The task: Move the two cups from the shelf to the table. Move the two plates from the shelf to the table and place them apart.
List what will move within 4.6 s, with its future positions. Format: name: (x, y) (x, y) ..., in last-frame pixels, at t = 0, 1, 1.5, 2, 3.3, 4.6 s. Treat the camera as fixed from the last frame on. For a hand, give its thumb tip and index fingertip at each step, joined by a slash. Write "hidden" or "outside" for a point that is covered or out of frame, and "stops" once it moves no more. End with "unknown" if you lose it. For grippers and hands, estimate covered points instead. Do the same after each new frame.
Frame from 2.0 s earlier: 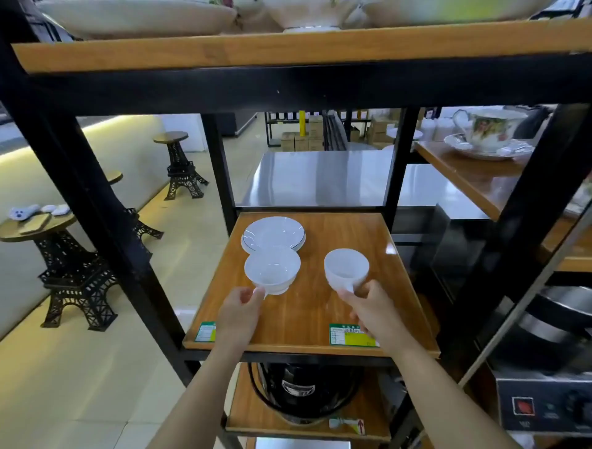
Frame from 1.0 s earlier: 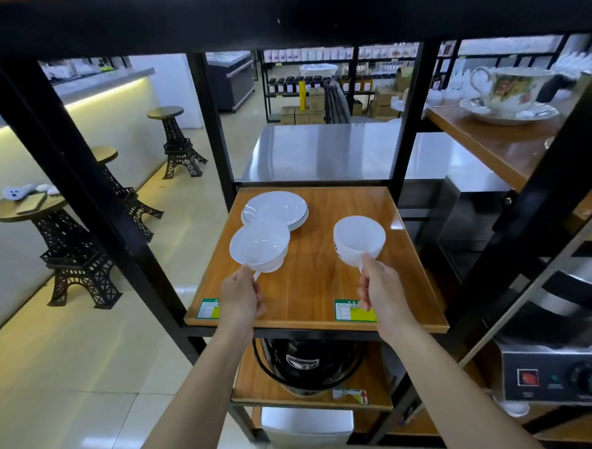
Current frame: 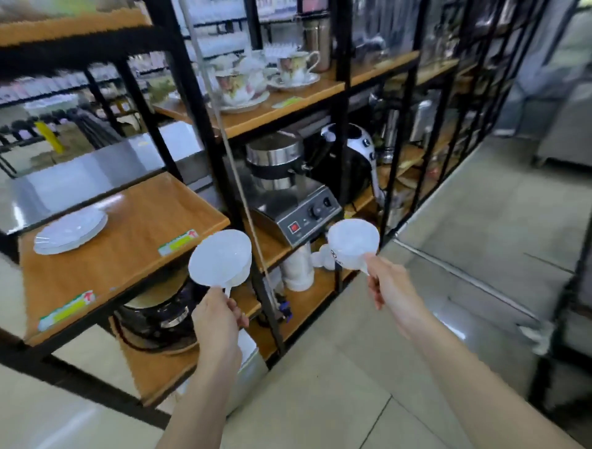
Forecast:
wide white cup: (221, 260) outside outside outside outside hidden
small white cup with logo: (352, 243) outside outside outside outside hidden
left hand: (221, 292)/(232, 298) outside outside outside outside (138, 235)/(89, 232)
right hand: (365, 256)/(373, 276) outside outside outside outside (152, 219)/(148, 162)

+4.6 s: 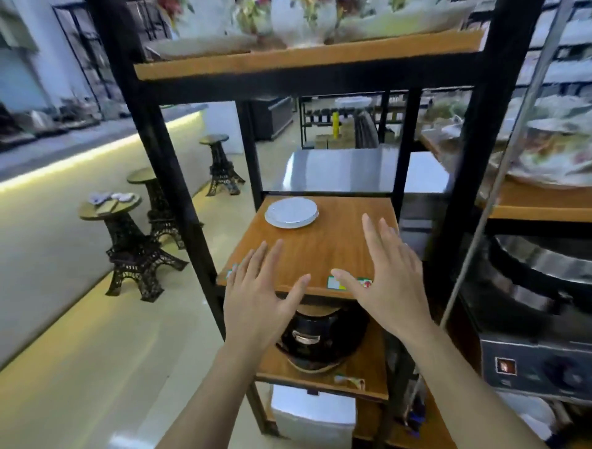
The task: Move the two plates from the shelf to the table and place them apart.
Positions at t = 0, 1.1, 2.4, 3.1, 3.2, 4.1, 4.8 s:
white saucer with dark rim: (291, 210) (288, 207) (296, 234) (410, 411) outside hidden hidden
plain white saucer: (291, 216) (288, 211) (296, 239) (403, 421) outside hidden hidden
left hand: (308, 276)/(281, 241) (274, 207)/(262, 210) (275, 235)/(273, 233) (364, 370)/(366, 357) (429, 434)/(431, 413) unknown
right hand: (331, 267)/(368, 207) (306, 204)/(322, 211) (320, 233)/(323, 231) (477, 448)/(482, 437) outside unknown

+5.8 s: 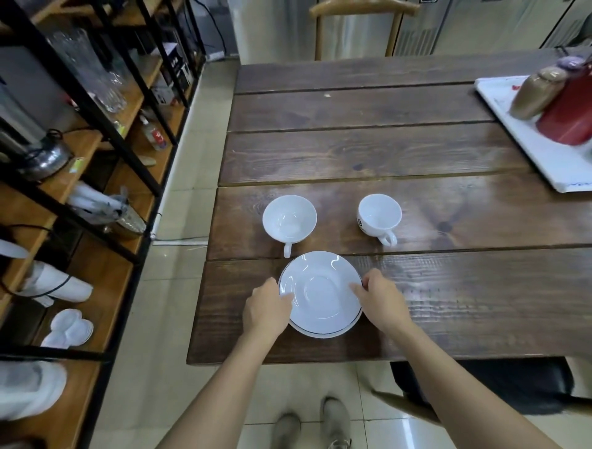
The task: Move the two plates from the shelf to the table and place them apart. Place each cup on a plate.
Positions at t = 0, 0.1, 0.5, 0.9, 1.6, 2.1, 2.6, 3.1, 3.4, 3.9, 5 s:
small white cup with logo: (379, 215) (379, 215) (379, 215) (379, 215) (379, 215) (379, 215) (380, 214) (419, 218) (437, 258) (437, 281) (440, 278)
white saucer with dark rim: (321, 293) (323, 288) (381, 284) (425, 290) (431, 290) stops
left hand: (290, 289)/(280, 297) (291, 286)/(281, 292) (348, 281)/(337, 291) (382, 288)/(381, 291) (387, 271)/(382, 272) (369, 205)/(351, 205) (371, 209)/(372, 205) (403, 205)/(402, 206) (428, 237)/(420, 244) (432, 261)/(423, 261) (272, 198)/(274, 207)
right hand: (354, 280)/(363, 287) (356, 277)/(365, 284) (416, 276)/(420, 281) (462, 284)/(466, 290) (465, 263)/(477, 261) (397, 189)/(398, 201) (388, 189)/(380, 204) (434, 193)/(424, 208) (460, 225)/(445, 246) (462, 251)/(447, 273) (304, 196)/(305, 210)

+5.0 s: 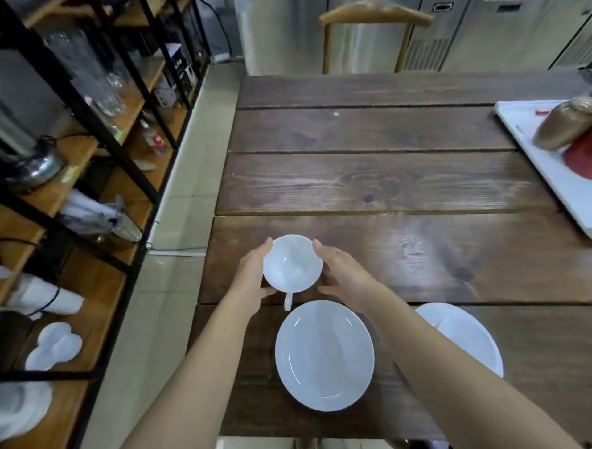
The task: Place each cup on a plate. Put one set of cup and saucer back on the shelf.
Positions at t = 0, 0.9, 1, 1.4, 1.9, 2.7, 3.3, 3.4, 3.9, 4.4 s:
wide white cup: (292, 264) (322, 319) (323, 330) (322, 348) (322, 345) (306, 356) outside outside hidden hidden
plain white saucer: (325, 355) (325, 355) (325, 355) (325, 355) (325, 355) (313, 372) outside outside hidden hidden
left hand: (274, 240)/(275, 246) (306, 290)/(300, 290) (306, 301)/(302, 300) (305, 318)/(301, 316) (292, 319)/(273, 311) (287, 374)/(275, 355) outside outside unknown
right hand: (309, 240)/(310, 249) (333, 295)/(332, 296) (334, 306)/(335, 304) (331, 326)/(332, 318) (355, 316)/(364, 325) (329, 336)/(344, 327) outside/(153, 444) outside unknown

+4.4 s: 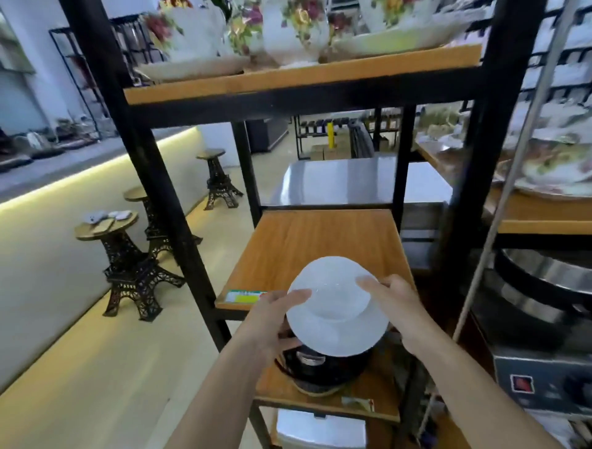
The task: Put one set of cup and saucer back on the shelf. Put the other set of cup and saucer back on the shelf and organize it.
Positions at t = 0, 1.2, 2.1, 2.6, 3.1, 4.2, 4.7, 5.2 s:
wide white cup: (334, 291) (283, 230) stops
plain white saucer: (338, 309) (285, 241) stops
left hand: (312, 291)/(303, 293) (270, 229)/(264, 233) (293, 233)/(285, 215) (415, 375)/(399, 311) unknown
right hand: (358, 275)/(366, 284) (297, 223)/(306, 235) (311, 244)/(336, 216) (426, 395)/(477, 329) unknown

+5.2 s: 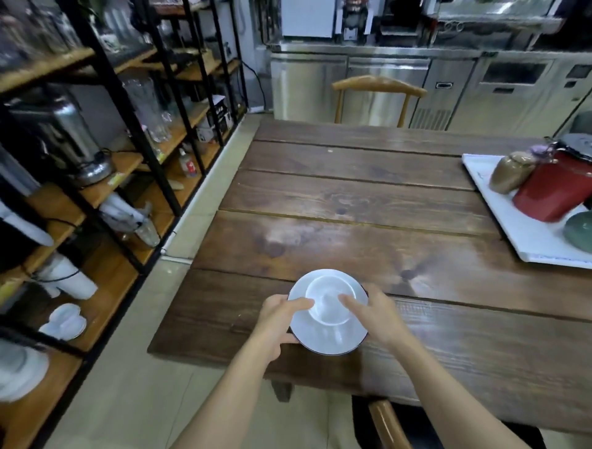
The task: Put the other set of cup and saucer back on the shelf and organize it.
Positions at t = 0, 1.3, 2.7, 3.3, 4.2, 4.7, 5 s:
white saucer with dark rim: (329, 313) outside outside outside hidden hidden hidden

